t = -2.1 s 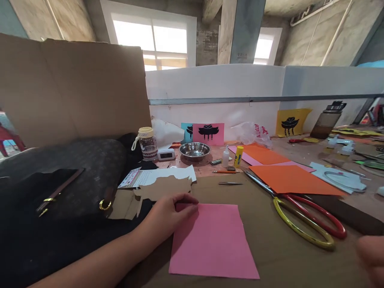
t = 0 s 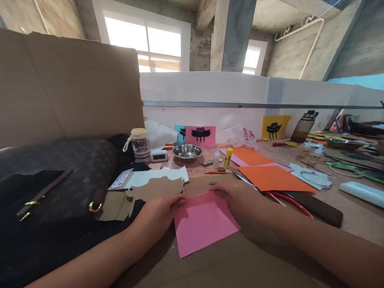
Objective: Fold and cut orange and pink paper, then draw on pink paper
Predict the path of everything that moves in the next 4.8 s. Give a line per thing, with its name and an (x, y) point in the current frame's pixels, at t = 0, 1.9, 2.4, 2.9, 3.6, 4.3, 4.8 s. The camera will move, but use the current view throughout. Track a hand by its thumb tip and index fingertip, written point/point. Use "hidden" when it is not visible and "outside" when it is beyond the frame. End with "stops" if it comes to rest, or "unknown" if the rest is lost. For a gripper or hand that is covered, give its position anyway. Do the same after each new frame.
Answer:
pink paper sheet with center crease: (204, 222) (218, 258) (205, 230) (199, 217) (202, 220) (194, 202) (189, 186)
left hand: (182, 199)/(188, 203) (199, 220)/(203, 224) (184, 200)/(189, 206) (181, 190)/(184, 198) (183, 192)/(184, 183) (177, 183)/(176, 189) (185, 191)/(186, 205)
right hand: (221, 190)/(210, 192) (210, 222)/(205, 227) (211, 199)/(213, 204) (218, 189)/(215, 195) (213, 196)/(211, 200) (215, 187)/(207, 189) (213, 185)/(207, 191)

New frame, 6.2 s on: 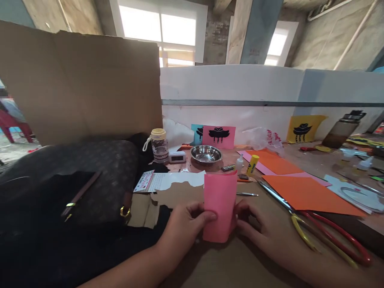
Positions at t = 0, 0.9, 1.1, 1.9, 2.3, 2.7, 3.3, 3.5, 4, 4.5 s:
pink paper sheet with center crease: (220, 206) (213, 219) (213, 217) (222, 215) (240, 216) (234, 213) (234, 249) (253, 263) (239, 251) (254, 269)
left hand: (214, 212)/(215, 217) (222, 224)/(216, 239) (220, 222)/(214, 241) (229, 223)/(226, 242) (239, 232)/(233, 245) (210, 210)/(202, 229) (200, 231)/(189, 231) outside/(245, 256) outside/(253, 272) outside/(252, 266)
right hand: (235, 219)/(232, 216) (228, 219)/(225, 220) (227, 217)/(223, 217) (260, 260)/(221, 202) (241, 227)/(226, 222) (254, 194)/(243, 176) (255, 213)/(238, 188) (258, 218)/(237, 194) outside/(218, 242) (244, 272)/(218, 221)

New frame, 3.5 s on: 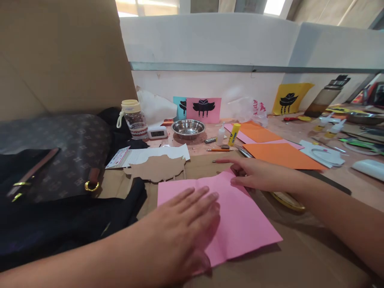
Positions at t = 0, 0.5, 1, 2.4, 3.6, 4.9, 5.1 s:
pink paper sheet with center crease: (223, 216) (211, 208) (224, 220) stops
orange pencil: (220, 150) (220, 150) (220, 150) (225, 177) (218, 176) stops
left hand: (208, 254)/(215, 211) (215, 248)/(223, 223) (208, 240)/(223, 219) (226, 269)/(227, 217) unknown
right hand: (233, 179)/(216, 161) (220, 260)/(188, 201) (213, 223)/(194, 186) (205, 176)/(210, 180) (199, 178)/(211, 179) stops

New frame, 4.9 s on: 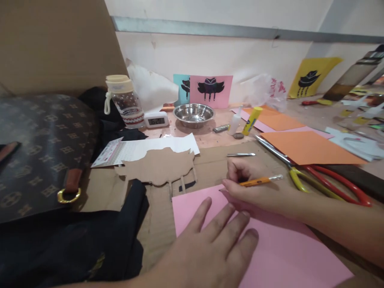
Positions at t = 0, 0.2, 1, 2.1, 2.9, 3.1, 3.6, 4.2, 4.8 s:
orange pencil: (252, 183) (250, 182) (250, 183) (259, 174) (242, 139) (244, 139) (236, 198) (228, 200) (231, 171)
small gray-brown eraser: (239, 135) (239, 135) (239, 135) (239, 135) (242, 137) (243, 137) (222, 189) (216, 191) (221, 165)
left hand: (248, 261)/(252, 233) (249, 266)/(252, 234) (247, 261)/(252, 233) (247, 267)/(252, 235) outside/(254, 240) outside/(256, 241) outside/(256, 241) stops
right hand: (219, 183)/(236, 185) (220, 184)/(236, 184) (219, 184)/(235, 187) (225, 171)/(235, 174) (241, 140)/(239, 136) (242, 139)/(242, 134) (228, 195)/(219, 191) (221, 198)/(216, 197) (231, 171)/(220, 168)

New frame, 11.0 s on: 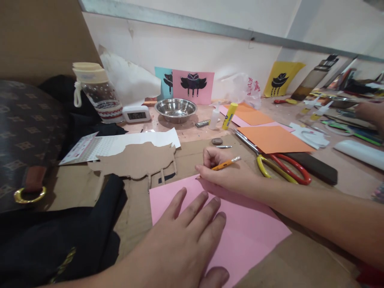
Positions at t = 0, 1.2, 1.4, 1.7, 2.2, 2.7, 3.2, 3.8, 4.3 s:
orange pencil: (220, 166) (235, 165) (227, 166) (225, 167) (228, 166) (229, 164) (229, 165) (233, 164) (234, 162)
right hand: (199, 169)/(210, 169) (208, 164)/(221, 167) (202, 165)/(215, 167) (202, 168)/(215, 170) (207, 167)/(217, 167) (210, 165)/(219, 166) (210, 166)/(219, 167) (210, 163)/(221, 165) (213, 162)/(224, 165)

